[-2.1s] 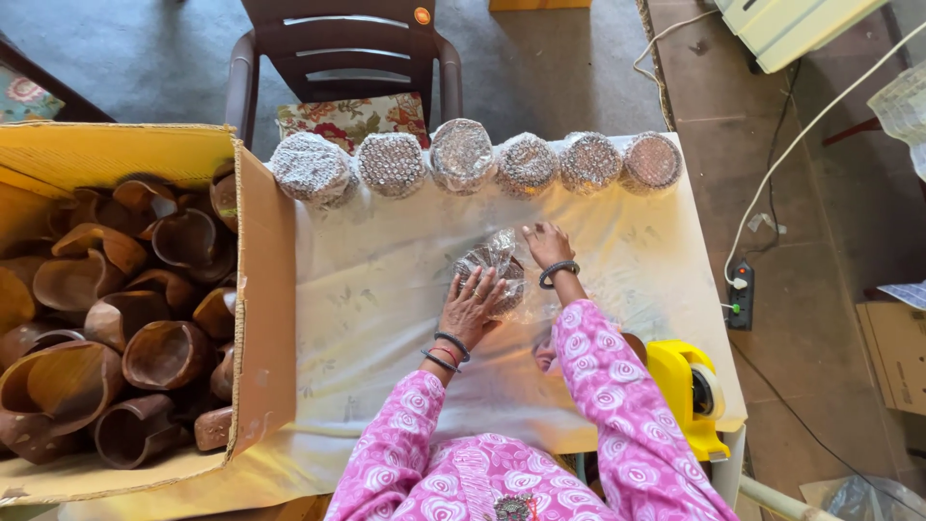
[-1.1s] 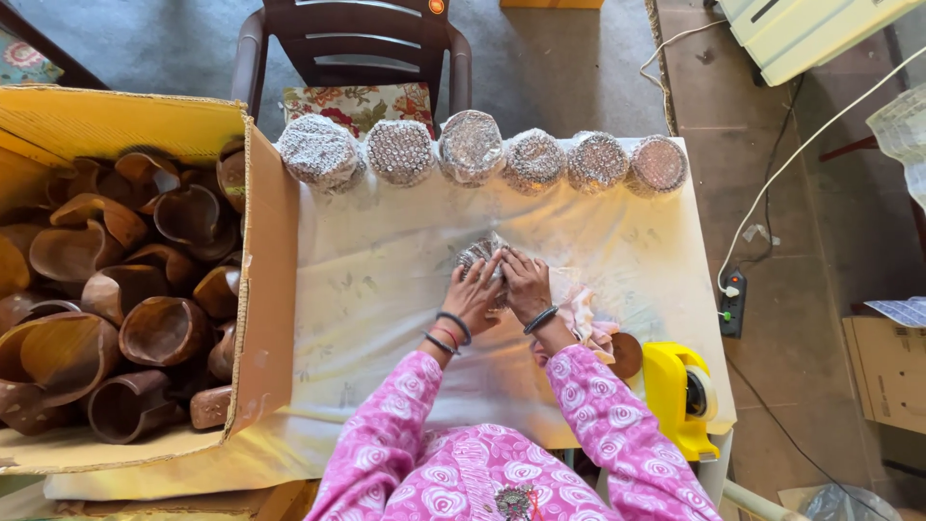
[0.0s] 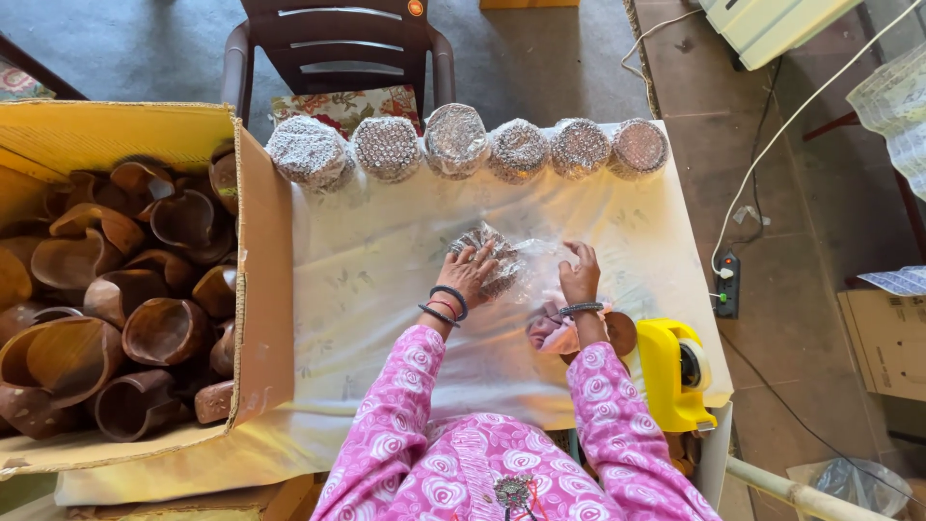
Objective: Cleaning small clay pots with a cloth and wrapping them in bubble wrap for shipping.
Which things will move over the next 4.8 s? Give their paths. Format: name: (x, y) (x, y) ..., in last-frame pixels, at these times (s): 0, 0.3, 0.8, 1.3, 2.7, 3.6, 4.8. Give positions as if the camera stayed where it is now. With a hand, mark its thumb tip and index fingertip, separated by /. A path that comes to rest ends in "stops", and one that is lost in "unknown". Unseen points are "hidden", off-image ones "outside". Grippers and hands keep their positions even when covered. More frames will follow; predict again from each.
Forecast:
right hand: (564, 257)/(564, 241) (540, 256)/(551, 240) (507, 255)/(505, 246) (510, 248)/(506, 240) (522, 289)/(528, 264) (489, 281)/(493, 271) (494, 265)/(486, 239)

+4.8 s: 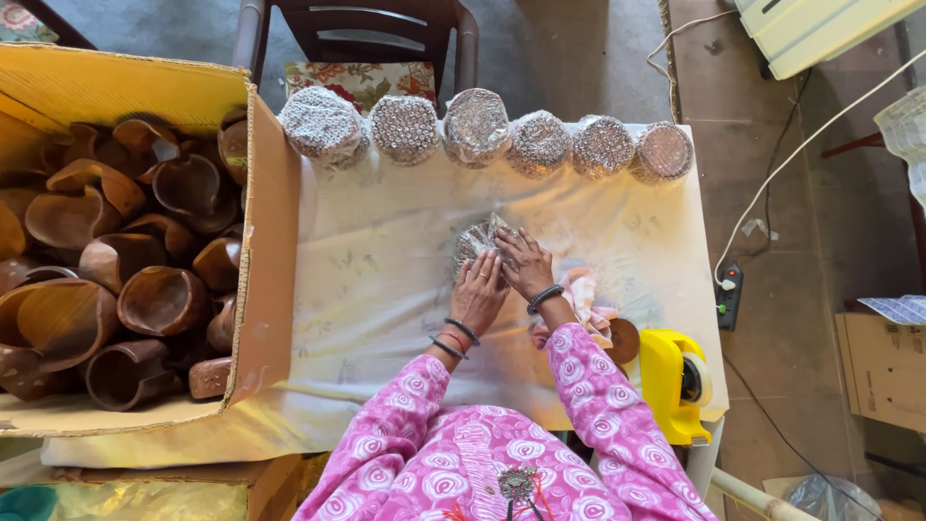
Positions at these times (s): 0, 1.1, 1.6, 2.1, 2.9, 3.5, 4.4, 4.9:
clay pot in bubble wrap: (486, 249) (487, 254) (485, 258) (494, 267) (503, 273) (503, 271) (515, 269) (516, 272)
strip of clear tape: hidden hidden hidden (686, 439) (716, 429) (698, 451) (539, 246) (537, 253)
left hand: (507, 294)/(499, 257) (492, 267)/(492, 254) (485, 264)/(486, 254) (496, 273)/(495, 266) (505, 278)/(505, 271) (508, 275)/(508, 265) (519, 279)/(519, 268) (523, 284)/(527, 269)
right hand: (502, 266)/(497, 238) (495, 268)/(502, 228) (567, 359)/(577, 343) (694, 449)/(697, 445) (712, 431)/(712, 433) (698, 454)/(696, 460) (539, 233)/(541, 241) (538, 253)/(542, 260)

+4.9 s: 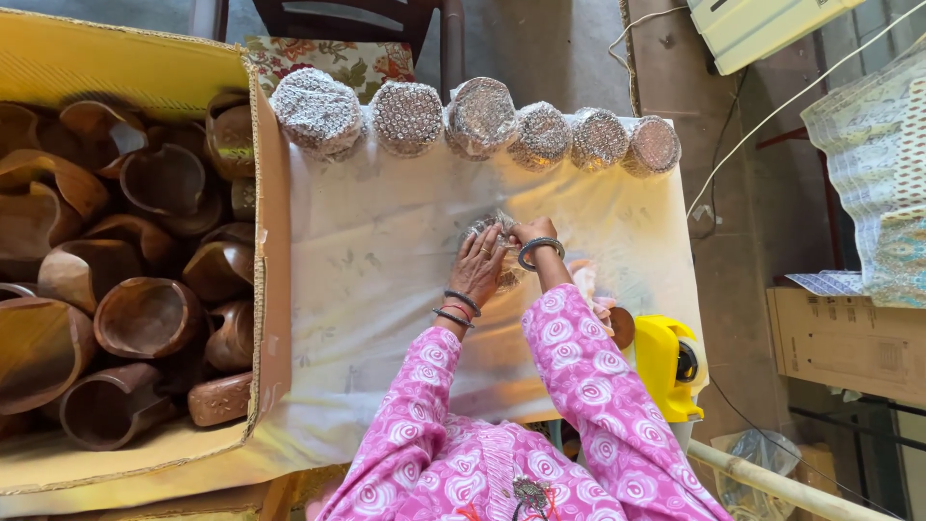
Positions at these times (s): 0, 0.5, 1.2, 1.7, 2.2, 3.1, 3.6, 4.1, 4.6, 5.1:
right hand: (511, 228)/(515, 236) (509, 228)/(515, 235) (507, 236)/(509, 243) (509, 216)/(520, 208) (505, 243)/(501, 233) (510, 222)/(511, 218) (520, 228)/(519, 225) (511, 240)/(514, 236) (507, 238)/(513, 243) (513, 261)/(526, 268)

